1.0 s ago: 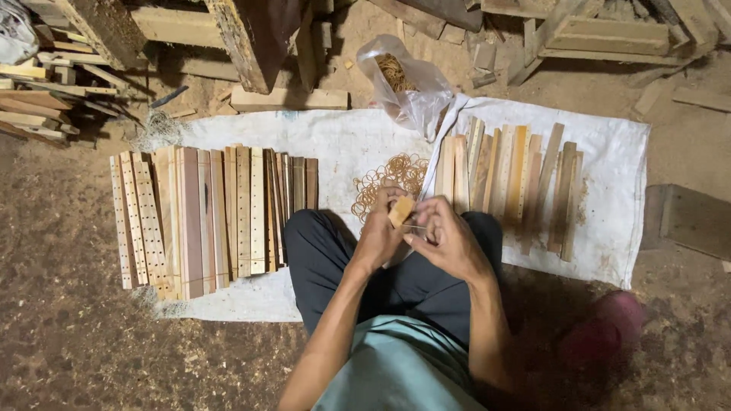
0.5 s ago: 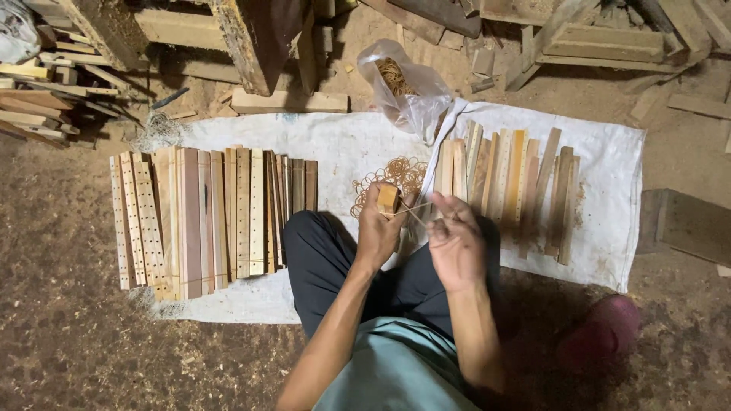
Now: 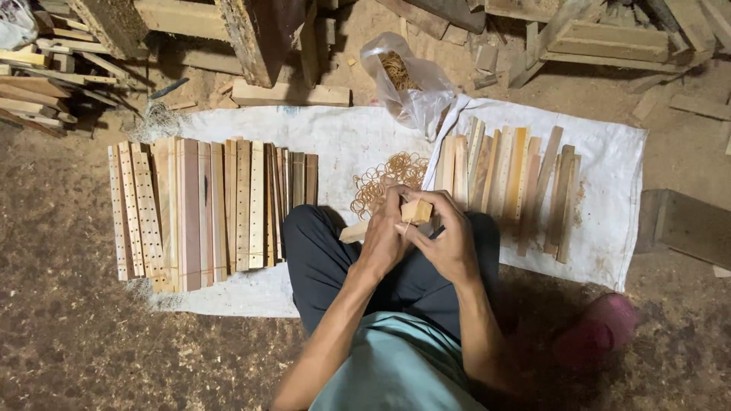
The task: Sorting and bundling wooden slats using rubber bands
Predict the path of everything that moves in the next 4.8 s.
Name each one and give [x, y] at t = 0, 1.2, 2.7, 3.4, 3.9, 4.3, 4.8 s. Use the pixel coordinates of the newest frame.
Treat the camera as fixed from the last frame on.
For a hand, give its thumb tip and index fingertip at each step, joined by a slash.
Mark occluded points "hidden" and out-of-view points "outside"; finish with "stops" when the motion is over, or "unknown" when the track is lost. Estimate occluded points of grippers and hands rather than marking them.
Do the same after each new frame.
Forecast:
bundle of wooden slats: [391, 221] [358, 212] [156, 234] stops
rubber band: [413, 212] [256, 243] [72, 315] [72, 315] hidden hidden hidden
left hand: [411, 225]/[412, 191] [303, 234]/[302, 227] [160, 305]/[188, 277] [231, 240]/[244, 231] [366, 216]/[372, 215] [458, 213]/[463, 215] [515, 217]/[515, 214]
right hand: [395, 230]/[408, 194] [384, 204]/[395, 173] [180, 240]/[191, 200] [239, 224]/[241, 200] [383, 202]/[385, 193] [483, 202]/[485, 197] [510, 224]/[509, 221]

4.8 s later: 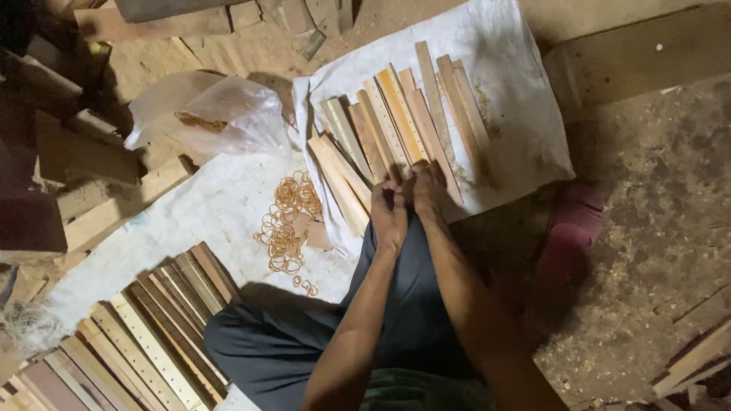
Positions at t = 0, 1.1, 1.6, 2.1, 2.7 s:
pale wooden slat with holes: [387, 130] [371, 179] [346, 188] [340, 225] [333, 243]
orange wooden slat with holes: [376, 135] [376, 135] [387, 141] [377, 137] [330, 258]
left hand: [396, 190]/[396, 184] [369, 203]/[361, 196] [355, 193]/[355, 198] [328, 234]/[339, 221] [332, 302]/[319, 259]
right hand: [415, 170]/[414, 164] [400, 172]/[410, 152] [407, 171]/[406, 166] [368, 201]/[371, 181] [304, 319]/[283, 243]

